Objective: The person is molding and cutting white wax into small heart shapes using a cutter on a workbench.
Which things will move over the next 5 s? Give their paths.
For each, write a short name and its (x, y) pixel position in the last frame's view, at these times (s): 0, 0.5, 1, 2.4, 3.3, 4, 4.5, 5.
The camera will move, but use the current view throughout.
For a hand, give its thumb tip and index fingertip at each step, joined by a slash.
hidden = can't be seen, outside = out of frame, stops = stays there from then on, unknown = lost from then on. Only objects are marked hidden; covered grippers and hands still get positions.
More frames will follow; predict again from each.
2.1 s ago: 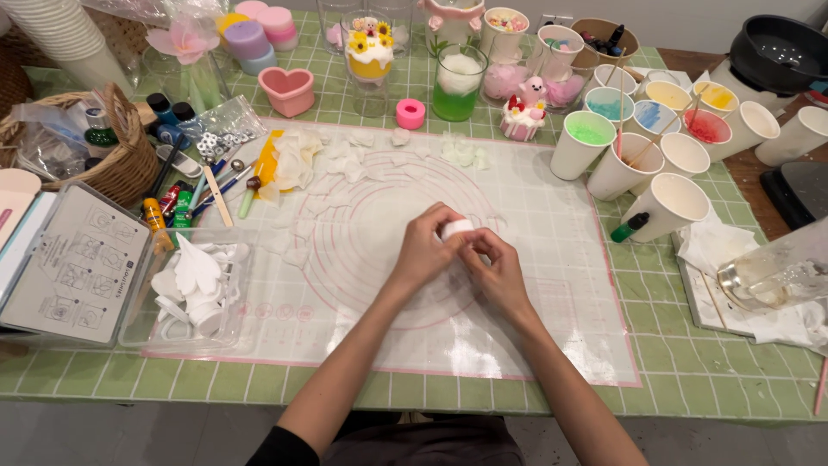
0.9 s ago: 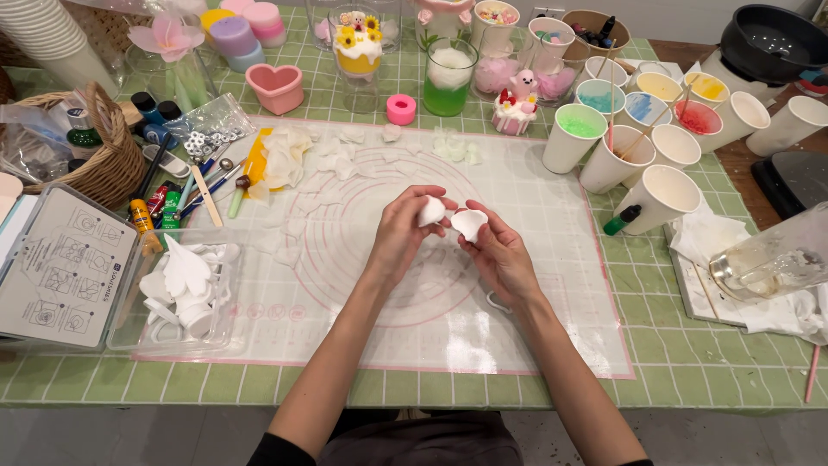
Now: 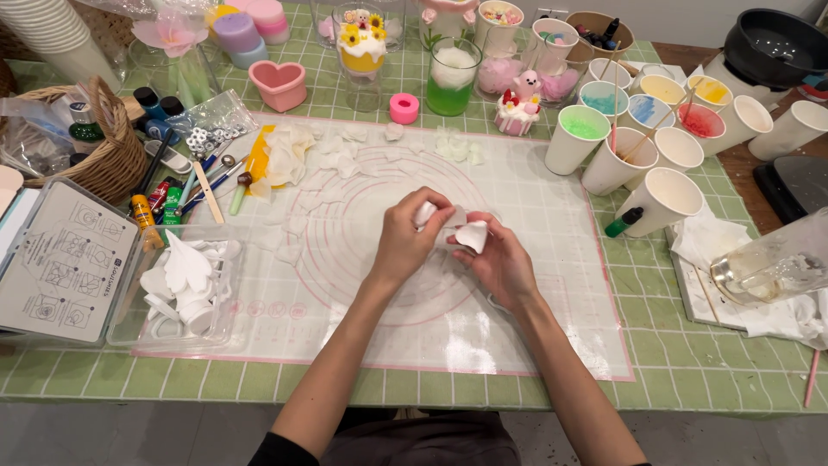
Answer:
white heart-shaped outline cutter: (495, 302) (495, 302) (495, 302) (495, 302) (495, 302) (430, 290) (383, 281) (385, 281)
white petal mold, convex half: (426, 215) (430, 219) (424, 215) (380, 198) hidden (483, 325) stops
white petal mold, concave half: (472, 236) (488, 250) (490, 252) (493, 246) (536, 234) (539, 235) (486, 241) (424, 274)
left hand: (449, 210)/(445, 209) (452, 214)/(451, 199) (448, 213)/(448, 197) (408, 193)/(403, 195) (389, 251)/(399, 246) (493, 308)/(501, 274) (390, 293)/(382, 259) (392, 295)/(387, 266)
right hand: (493, 221)/(468, 218) (461, 238)/(460, 223) (465, 237)/(463, 226) (468, 236)/(472, 218) (567, 208)/(535, 199) (568, 209)/(535, 204) (460, 238)/(456, 230) (401, 289)/(395, 266)

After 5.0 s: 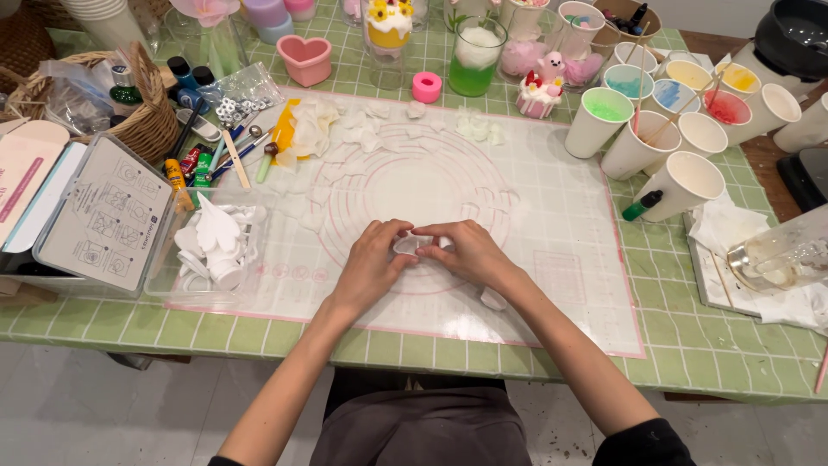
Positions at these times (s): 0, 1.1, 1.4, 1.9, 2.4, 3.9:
white heart-shaped outline cutter: (406, 245) (414, 249) (419, 250) (438, 250) hidden (513, 161)
white petal mold, concave half: (444, 242) hidden hidden hidden (456, 260) (522, 198)
left hand: (412, 259)/(409, 231) (407, 257)/(406, 252) (410, 249)/(408, 242) (424, 258)/(427, 240) (421, 252)/(422, 239) (509, 171)/(508, 152)
right hand: (421, 255)/(415, 233) (417, 265)/(422, 247) (419, 259)/(424, 240) (436, 264)/(438, 248) (435, 267)/(438, 250) (517, 169)/(510, 157)

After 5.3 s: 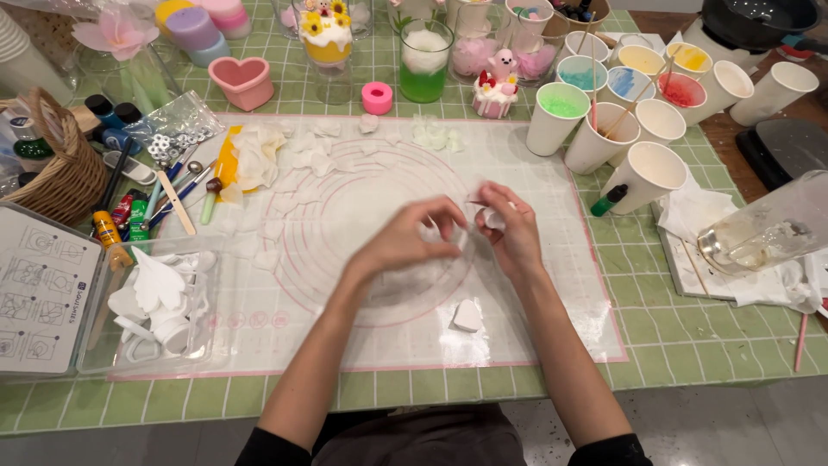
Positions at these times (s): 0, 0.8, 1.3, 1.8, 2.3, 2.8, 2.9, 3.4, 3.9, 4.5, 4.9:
white heart-shaped outline cutter: (448, 236) (475, 292) stops
white petal mold, convex half: (467, 316) (467, 316) (467, 316) (467, 316) (467, 316) (467, 314) (466, 306) (432, 212) (435, 216) (428, 211) (424, 209)
white petal mold, concave half: (493, 220) (465, 210) (458, 215) (457, 212) (468, 201) (478, 202) (476, 201) (453, 202) (454, 209) stops
thin translucent wax petal: (479, 195) (458, 205) (456, 210) (455, 208) (468, 201) (478, 201) (476, 200) hidden hidden hidden hidden
left hand: (456, 247)/(461, 221) (439, 200)/(441, 202) (450, 207)/(446, 208) (445, 208)/(439, 199) (441, 211)/(437, 197) (456, 334)/(474, 314) (459, 326)/(476, 305) (441, 229)/(452, 183) (439, 229)/(448, 198) (438, 214)/(429, 202) (438, 210)/(427, 192)
right hand: (488, 192)/(482, 186) (484, 196)/(460, 184) (464, 209)/(448, 187) (458, 212)/(449, 186) (469, 202)/(464, 184) (475, 199)/(474, 187) (479, 196)/(474, 183) (468, 199)/(454, 180) (465, 199)/(451, 189) (451, 208)/(442, 188) (456, 205)/(446, 189)

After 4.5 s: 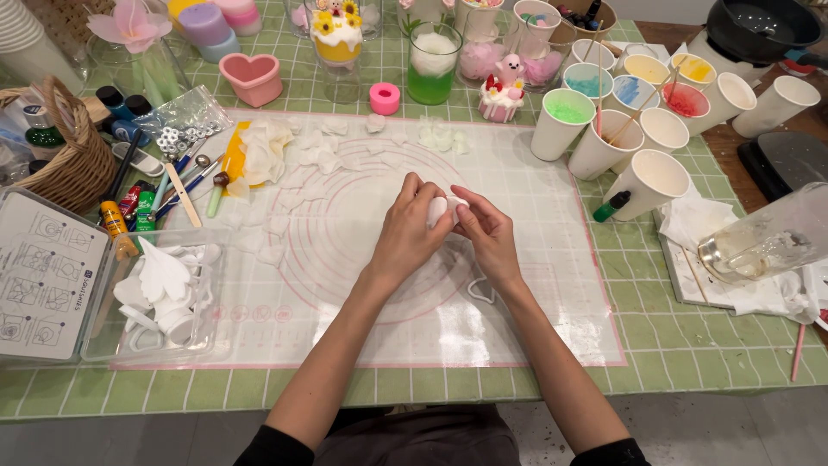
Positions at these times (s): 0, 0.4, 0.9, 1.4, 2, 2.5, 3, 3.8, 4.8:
white petal mold, convex half: (437, 210) (434, 207) (431, 203) (446, 203) (454, 207) (470, 195) (464, 209) (460, 200) (449, 196)
white petal mold, concave half: (457, 208) (460, 209) (460, 211) (458, 205) (460, 210) (473, 203) (466, 215) (460, 208) (456, 204)
left hand: (448, 212)/(440, 200) (449, 208)/(439, 190) (446, 208)/(438, 189) (461, 215)/(452, 186) (462, 221)/(460, 191) (469, 212)/(464, 181) (456, 215)/(464, 204) (464, 218)/(463, 188) (453, 201)/(447, 183)
right hand: (461, 207)/(452, 187) (466, 204)/(456, 189) (460, 214)/(456, 193) (469, 205)/(456, 185) (477, 201)/(456, 188) (477, 208)/(475, 184) (469, 215)/(471, 203) (461, 217)/(464, 196) (464, 211)/(461, 187)

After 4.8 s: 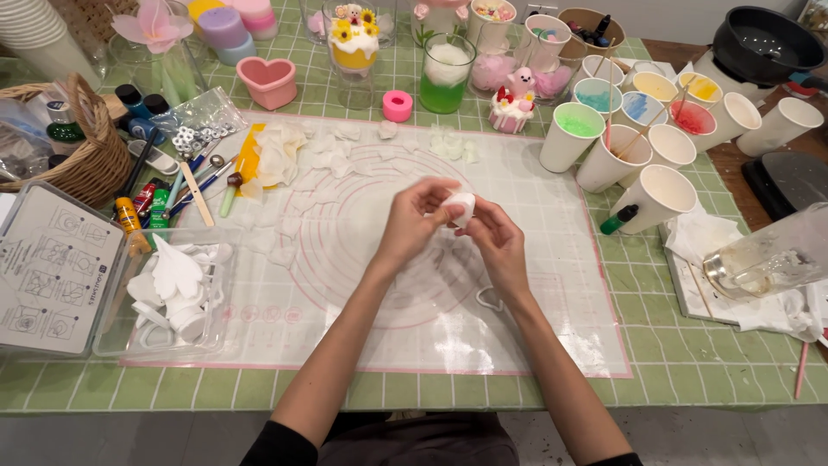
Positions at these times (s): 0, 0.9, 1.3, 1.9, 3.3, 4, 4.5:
white petal mold, convex half: (457, 205) (422, 195) (438, 215) (408, 195) (436, 215) (423, 210) (273, 200)
white petal mold, concave half: (463, 212) (470, 216) (475, 214) (472, 216) (488, 242) stops
thin translucent wax petal: hidden (470, 215) (470, 211) (451, 195) (462, 209) (457, 208) hidden
left hand: (460, 209)/(455, 192) (442, 194)/(445, 180) (463, 217)/(464, 202) (442, 194)/(440, 195) (457, 206)/(450, 213) (447, 203)/(442, 205) (295, 200)/(279, 200)
right hand: (471, 219)/(468, 195) (491, 212)/(468, 202) (490, 210)/(477, 208) (493, 207)/(474, 196) (464, 224)/(467, 213) (460, 225)/(466, 213) (460, 221)/(461, 219)

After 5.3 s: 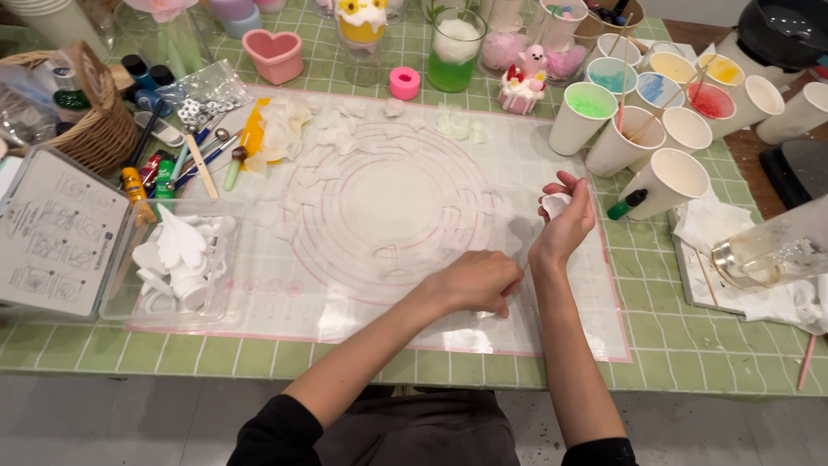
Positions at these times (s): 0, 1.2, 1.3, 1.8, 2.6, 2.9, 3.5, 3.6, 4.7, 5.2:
white heart-shaped outline cutter: hidden (482, 170) (484, 170) (485, 176) (480, 179) (482, 180) (485, 181) (483, 182) (491, 185) (502, 186)
white petal mold, concave half: (556, 205) (550, 199) (539, 200) (522, 191) hidden hidden hidden hidden hidden hidden
left hand: (502, 316)/(500, 301) (484, 180)/(477, 161) (486, 180)/(479, 157) (480, 175)/(479, 162) (463, 182)/(475, 173) (466, 182)/(479, 171) (470, 181)/(468, 184) (473, 180)/(469, 186) (479, 197)/(480, 174) (488, 190)/(475, 178)
right hand: (585, 182)/(560, 175) (535, 183)/(531, 177) (524, 186)/(520, 177) (506, 187)/(508, 171) (479, 192)/(497, 183) (482, 192)/(499, 182) (482, 194)/(495, 181) (482, 196)/(494, 183) (490, 206)/(502, 174) (489, 206)/(502, 175)

